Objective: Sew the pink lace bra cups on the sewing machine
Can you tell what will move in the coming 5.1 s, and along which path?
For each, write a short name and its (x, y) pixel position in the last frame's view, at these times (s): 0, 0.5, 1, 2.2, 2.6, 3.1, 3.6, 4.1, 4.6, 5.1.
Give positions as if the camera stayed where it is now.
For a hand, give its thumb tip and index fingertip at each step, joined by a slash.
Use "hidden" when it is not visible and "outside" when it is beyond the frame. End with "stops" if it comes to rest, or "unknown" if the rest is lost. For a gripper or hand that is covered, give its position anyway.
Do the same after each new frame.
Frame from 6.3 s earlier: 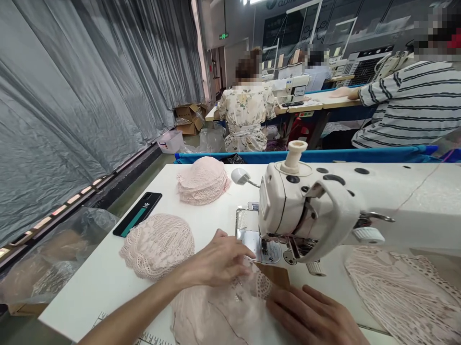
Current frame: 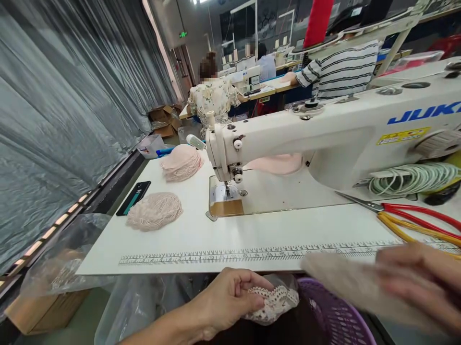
pink lace cup piece with mesh lining: (274, 301) (258, 343) outside (233, 305) (238, 332) (249, 333) (246, 326) (245, 323) (241, 327) (241, 329)
left hand: (279, 306)/(275, 293) (259, 315)/(273, 310) outside/(246, 284) outside/(252, 313) (231, 342)/(231, 295) (235, 329)/(241, 319) (232, 326)/(235, 328) (242, 328)/(236, 329) (242, 338)/(241, 330) (236, 328)/(241, 330)

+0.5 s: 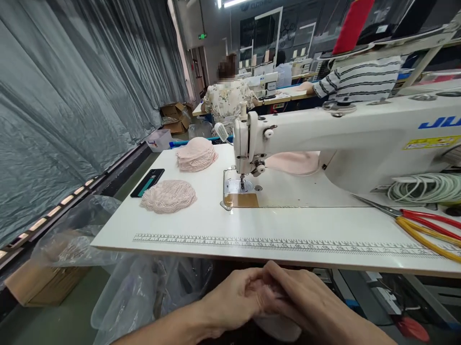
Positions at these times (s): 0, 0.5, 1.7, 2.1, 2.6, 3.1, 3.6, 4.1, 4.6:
pink lace cup piece with mesh lining: (274, 316) (265, 326) (247, 284) (251, 308) (261, 311) (258, 305) (258, 302) (253, 306) (252, 309)
left hand: (281, 286)/(288, 289) (249, 333)/(258, 269) (246, 327)/(267, 291) (243, 318)/(244, 276) (246, 308)/(252, 300) (244, 305)/(246, 307) (255, 306)/(248, 307) (255, 315)/(252, 309) (248, 306)/(252, 309)
right hand: (273, 295)/(262, 289) (272, 312)/(247, 267) (253, 305)/(247, 286) (261, 296)/(269, 313) (261, 291)/(273, 310) (263, 288)/(272, 307) (263, 284)/(273, 303) (253, 290)/(277, 307) (253, 301)/(270, 313)

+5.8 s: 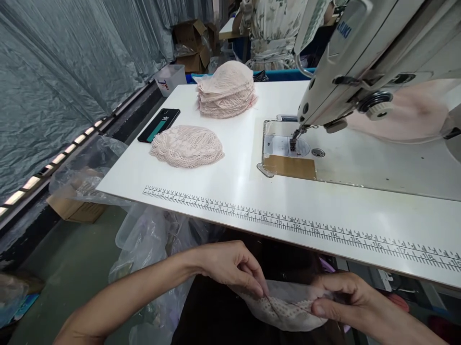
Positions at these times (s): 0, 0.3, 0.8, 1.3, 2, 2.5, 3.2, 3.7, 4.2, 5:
pink lace cup piece with mesh lining: (287, 307) (293, 304) (290, 303) (280, 304) (279, 301) (277, 303) (282, 310) (281, 310) (279, 310) (278, 307)
left hand: (265, 298)/(272, 299) (271, 312)/(276, 301) (272, 319)/(280, 305) (279, 320)/(274, 306) (276, 324)/(268, 305) (284, 317)/(277, 306) (285, 316)/(272, 308) (289, 319)/(274, 310) (287, 323)/(276, 312) (278, 321)/(272, 308)
right hand: (306, 315)/(316, 322) (305, 308)/(313, 315) (301, 308)/(310, 317) (295, 306)/(302, 316) (292, 314)/(296, 307) (290, 311)/(299, 312) (294, 293)/(296, 315) (288, 305)/(295, 321) (284, 304)/(296, 320) (286, 320)/(289, 310)

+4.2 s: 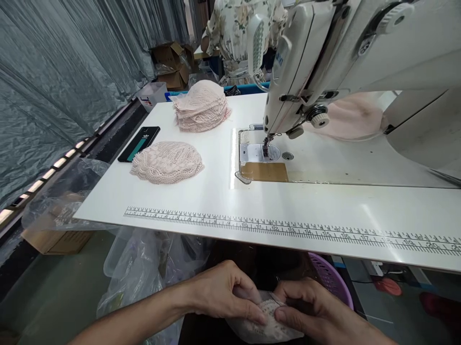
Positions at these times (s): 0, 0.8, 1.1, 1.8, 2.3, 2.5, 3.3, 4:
left hand: (273, 331)/(265, 321) (265, 331)/(262, 318) (267, 329)/(261, 317) (250, 326)/(264, 320) (271, 336)/(258, 328) (277, 339)/(262, 323) outside/(269, 330) outside/(272, 316)
right hand: (271, 311)/(285, 327) (276, 328)/(278, 317) (271, 319)/(288, 323) (274, 321)/(286, 323) (266, 315)/(288, 332) (262, 316)/(290, 333) (276, 326)/(281, 332) (286, 324)/(287, 324)

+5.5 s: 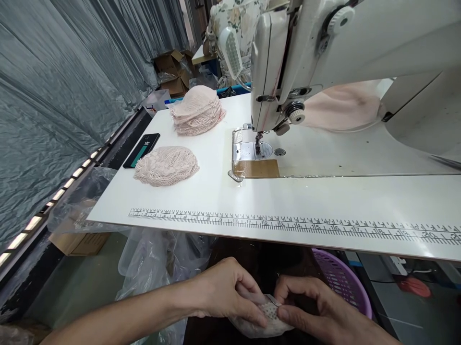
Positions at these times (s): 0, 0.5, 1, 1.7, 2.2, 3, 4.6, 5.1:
pink lace cup piece with mesh lining: (264, 317) (262, 321) (264, 319) (264, 318) (265, 317) (257, 313) (250, 316) (255, 317)
left hand: (282, 339)/(269, 317) (286, 331)/(273, 318) (285, 338)/(273, 320) (283, 333)/(272, 318) (273, 321)/(270, 316) (243, 316)/(252, 311) (233, 334)/(246, 312) outside/(247, 327)
right hand: (272, 305)/(283, 317) (275, 310)/(282, 321) (280, 311)/(285, 321) (276, 314)/(288, 324) (271, 306)/(285, 317) (278, 298)/(288, 312) unknown

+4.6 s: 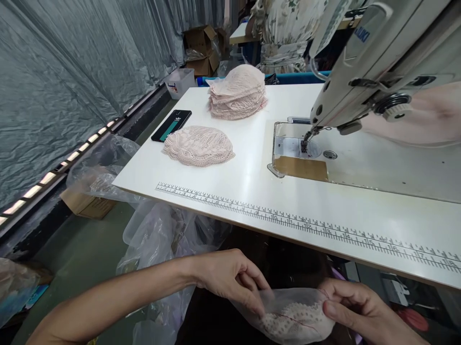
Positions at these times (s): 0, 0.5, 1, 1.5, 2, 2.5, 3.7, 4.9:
pink lace cup piece with mesh lining: (290, 315) (293, 317) (297, 320) (295, 314) (290, 306) (293, 308) (310, 344) (295, 316)
left hand: (277, 330)/(278, 308) outside/(280, 323) outside/(291, 324) (298, 335)/(288, 315) (293, 335)/(277, 313) (303, 337)/(289, 320) outside outside/(288, 328)

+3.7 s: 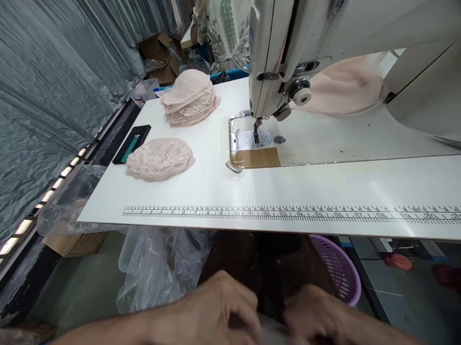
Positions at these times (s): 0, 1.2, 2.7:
pink lace cup piece with mesh lining: (272, 333) (264, 307) (265, 311)
left hand: outside (279, 343)/(262, 320) (280, 326)/(268, 312)

